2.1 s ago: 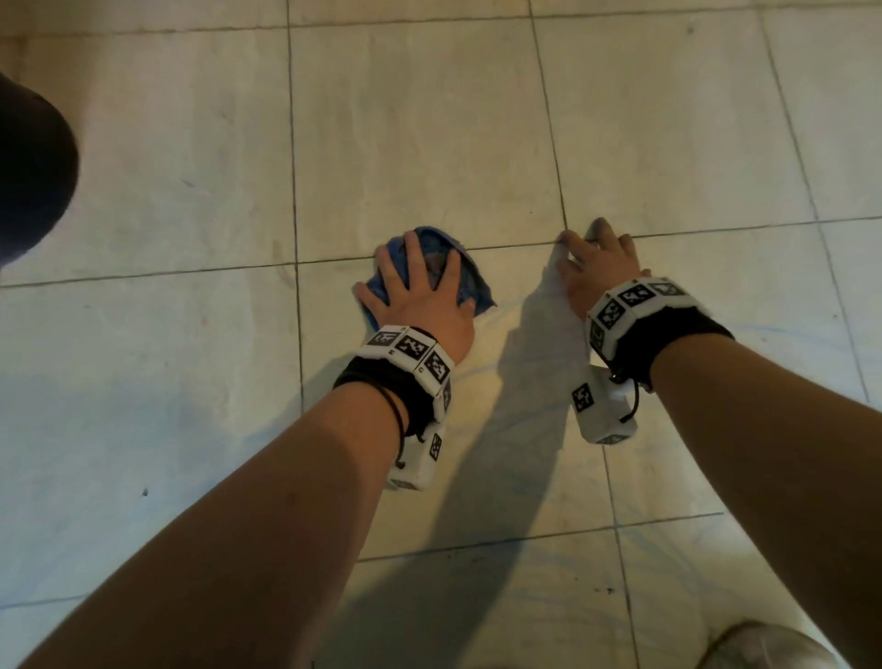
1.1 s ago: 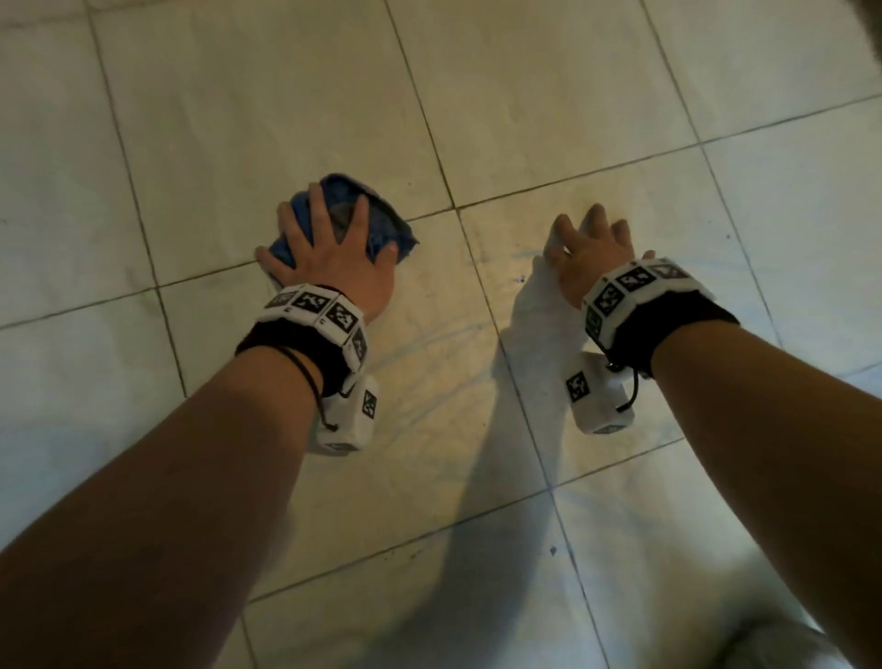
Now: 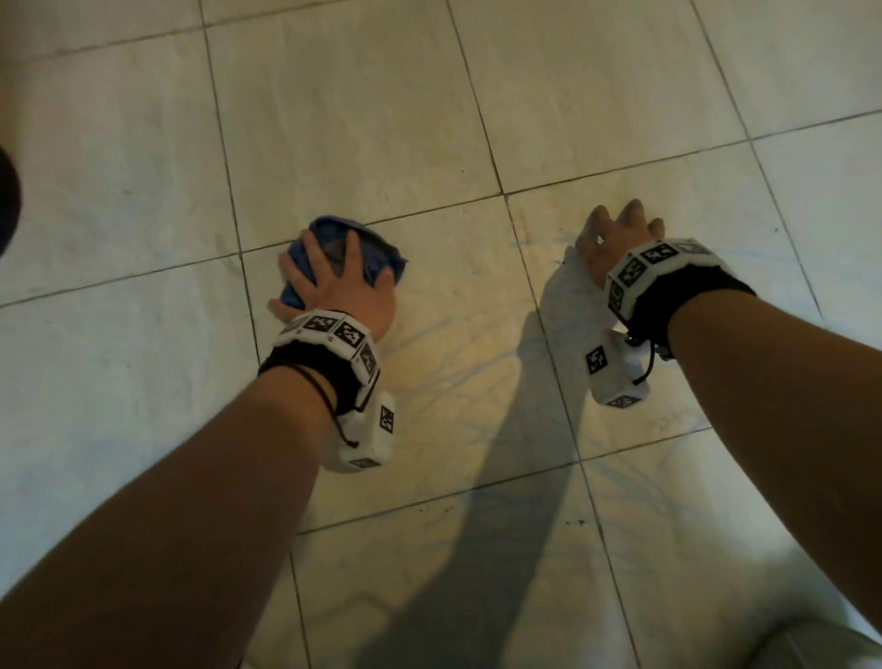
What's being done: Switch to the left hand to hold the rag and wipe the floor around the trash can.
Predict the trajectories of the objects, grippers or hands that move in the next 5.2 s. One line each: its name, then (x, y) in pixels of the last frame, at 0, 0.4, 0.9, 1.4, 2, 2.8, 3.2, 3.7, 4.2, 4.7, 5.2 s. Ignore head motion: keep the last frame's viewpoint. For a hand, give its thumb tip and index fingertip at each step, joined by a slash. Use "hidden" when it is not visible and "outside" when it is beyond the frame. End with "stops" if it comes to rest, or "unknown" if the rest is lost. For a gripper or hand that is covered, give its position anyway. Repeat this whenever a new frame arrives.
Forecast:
blue rag: (340, 261) (418, 250) (546, 223) (537, 205) (588, 229) (547, 203) (683, 269) (490, 212) (413, 229) (515, 230) (642, 234)
left hand: (388, 269)/(349, 232) (462, 256)/(421, 217) (592, 244)/(568, 197) (574, 231)/(556, 187) (633, 262)/(623, 210) (587, 225)/(571, 179) (721, 312)/(726, 262) (529, 237)/(512, 192) (455, 248)/(432, 205) (560, 253)/(540, 205) (686, 265)/(675, 214)
right hand: (582, 262)/(590, 218) (585, 243)/(597, 211) (659, 239)/(656, 216) (654, 248)/(656, 218) (664, 244)/(659, 215) (726, 257)/(715, 235) (749, 262)/(728, 242) (670, 249)/(670, 239) (607, 234)/(607, 213) (692, 239)/(679, 228) (779, 262)/(779, 236)

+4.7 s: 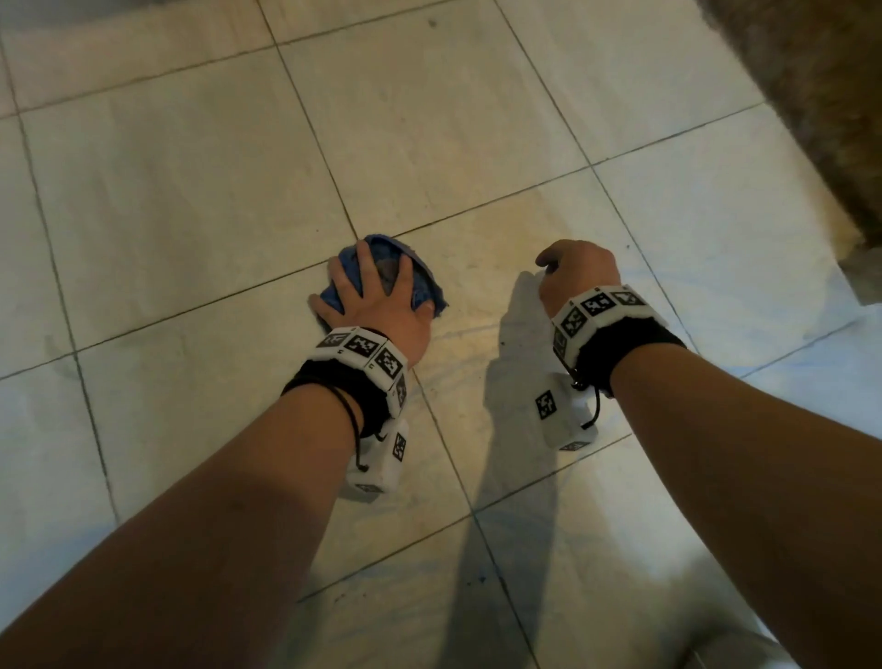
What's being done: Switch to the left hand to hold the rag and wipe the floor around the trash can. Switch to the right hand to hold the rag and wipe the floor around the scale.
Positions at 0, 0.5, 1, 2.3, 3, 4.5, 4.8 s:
blue rag: (382, 281) (509, 267) (591, 286) (573, 276) (623, 276) (736, 330) (786, 355)
left hand: (429, 298)/(404, 252) (553, 291)/(537, 243) (636, 326)/(635, 279) (448, 296)/(416, 243) (483, 272)/(467, 229) (624, 303)/(632, 261) (559, 282)/(568, 248)
right hand: (550, 267)/(541, 257) (637, 276)/(636, 250) (650, 281)/(638, 261) (538, 293)/(546, 254) (575, 297)/(588, 267) (669, 343)/(677, 314) (745, 381)/(732, 347)

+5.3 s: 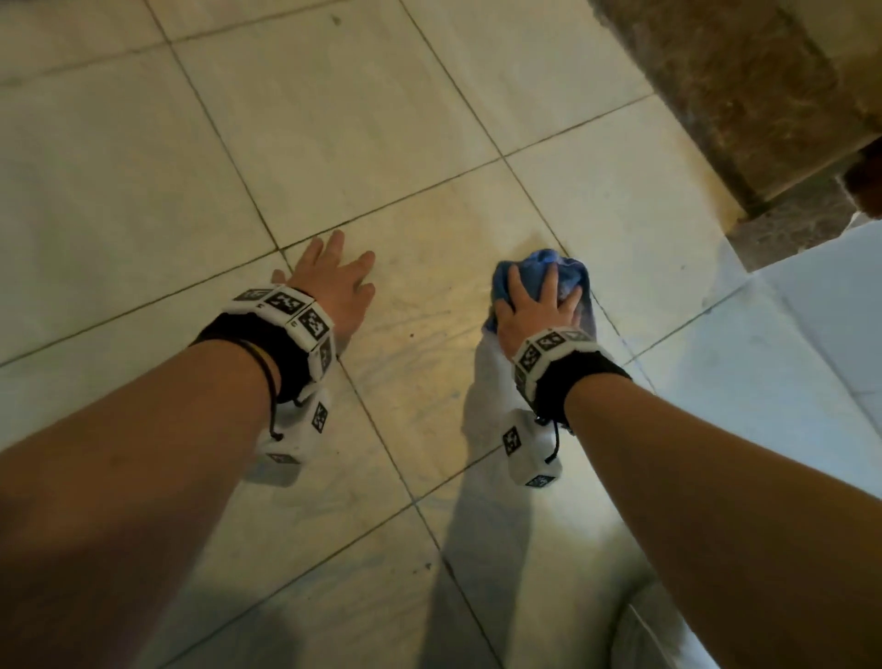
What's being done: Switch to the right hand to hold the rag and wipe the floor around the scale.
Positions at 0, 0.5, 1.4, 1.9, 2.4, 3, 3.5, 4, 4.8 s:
blue rag: (540, 291) (370, 315) (376, 302) (233, 410) (227, 417) (313, 343) (390, 275) (402, 322) (382, 371)
left hand: (373, 281)/(371, 252) (251, 327)/(252, 289) (130, 386)/(125, 336) (117, 398)/(115, 345) (107, 397)/(92, 348) (135, 380)/(117, 333) (192, 359)/(171, 314) (278, 318)/(262, 271) (252, 332)/(235, 278)
right hand: (490, 315)/(503, 274) (328, 346)/(325, 299) (336, 336)/(335, 290) (201, 477)/(173, 424) (182, 493)/(159, 437) (266, 393)/(256, 343) (353, 303)/(354, 259) (359, 347)/(365, 300) (326, 403)/(328, 349)

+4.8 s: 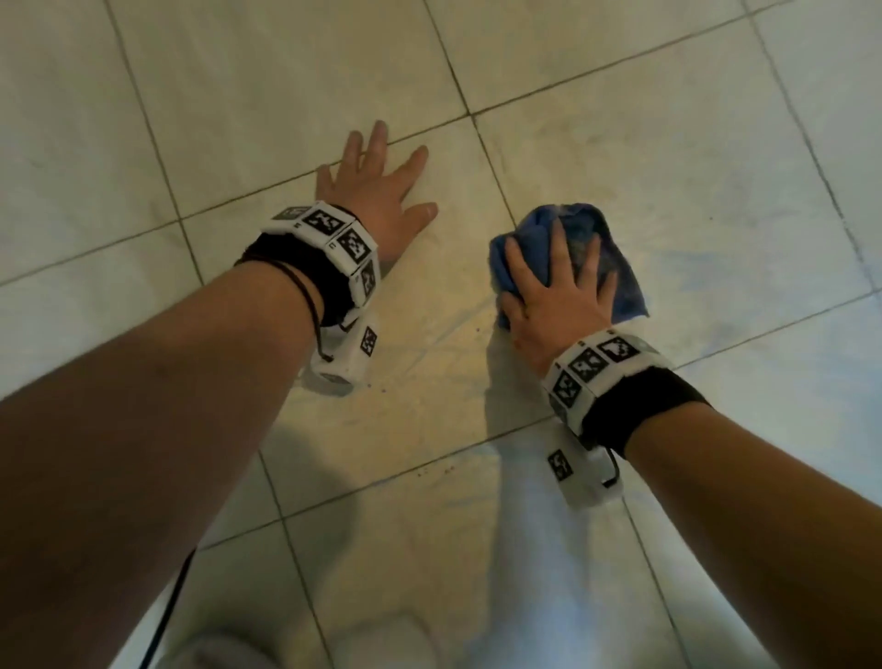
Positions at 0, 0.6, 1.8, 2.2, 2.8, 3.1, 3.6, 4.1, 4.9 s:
blue rag: (565, 262) (564, 265) (610, 278) (525, 323) (717, 272) (641, 260) (774, 268) outside outside
left hand: (432, 204)/(416, 145) (415, 234)/(403, 180) (405, 250)/(386, 196) (422, 245)/(402, 192) (511, 258)/(497, 202) (515, 258)/(502, 201) (583, 244)/(564, 186) (634, 230)/(602, 167) (633, 234)/(602, 170)
right hand: (500, 289)/(505, 233) (508, 299)/(507, 249) (549, 303)/(553, 253) (475, 363)/(466, 309) (654, 279)/(674, 238) (589, 273)/(595, 229) (704, 283)/(720, 240) (810, 305)/(821, 265) (858, 343)/(863, 307)

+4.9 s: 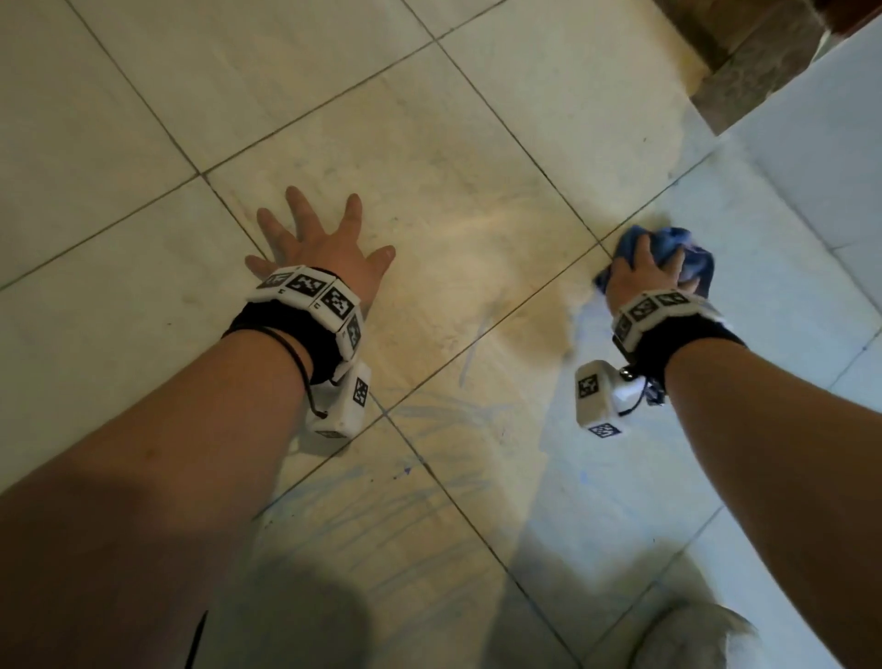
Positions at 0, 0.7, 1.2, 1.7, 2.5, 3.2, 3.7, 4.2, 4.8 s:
blue rag: (659, 263) (629, 227) (471, 246) (583, 261) (538, 301) (537, 326) (514, 333) (506, 314) (521, 299)
left hand: (392, 247)/(352, 196) (393, 246)/(354, 195) (388, 252)/(354, 198) (374, 275)/(348, 222) (307, 312)/(282, 257) (300, 314)/(274, 261) (329, 310)/(305, 260) (357, 311)/(334, 258) (422, 282)/(408, 234)
right hand: (611, 286)/(613, 255) (602, 269)/(591, 225) (422, 265)/(426, 222) (526, 298)/(532, 259) (491, 319)/(507, 272) (480, 342)/(501, 291) (451, 356)/(468, 303) (446, 332)/(461, 281) (465, 310)/(479, 265)

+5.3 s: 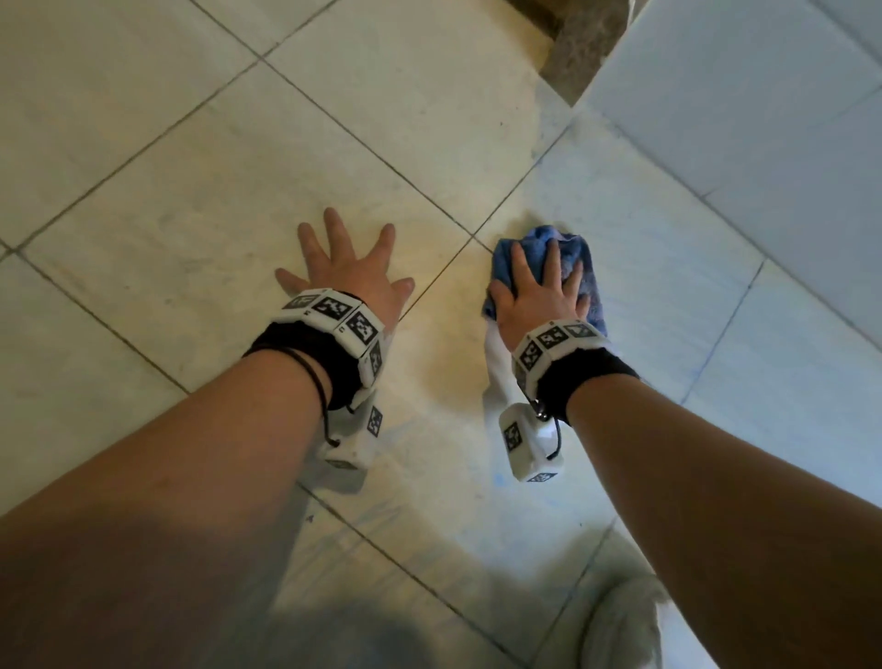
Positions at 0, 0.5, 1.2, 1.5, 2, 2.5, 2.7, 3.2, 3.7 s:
blue rag: (544, 277) (545, 265) (544, 266) (544, 262) (570, 304) (562, 302) (529, 308) (587, 298) (586, 258)
left hand: (407, 276)/(387, 224) (436, 273)/(392, 201) (436, 277)/(395, 201) (437, 276)/(395, 197) (444, 274)/(399, 189) (441, 275)/(397, 190) (439, 276)/(391, 192) (446, 274)/(398, 202) (487, 275)/(438, 196)
right hand: (495, 280)/(515, 241) (491, 262)/(513, 226) (486, 265)/(512, 227) (488, 261)/(512, 223) (528, 301)/(547, 264) (501, 299)/(525, 259) (476, 322)/(486, 276) (534, 291)/(559, 256) (536, 258)/(547, 221)

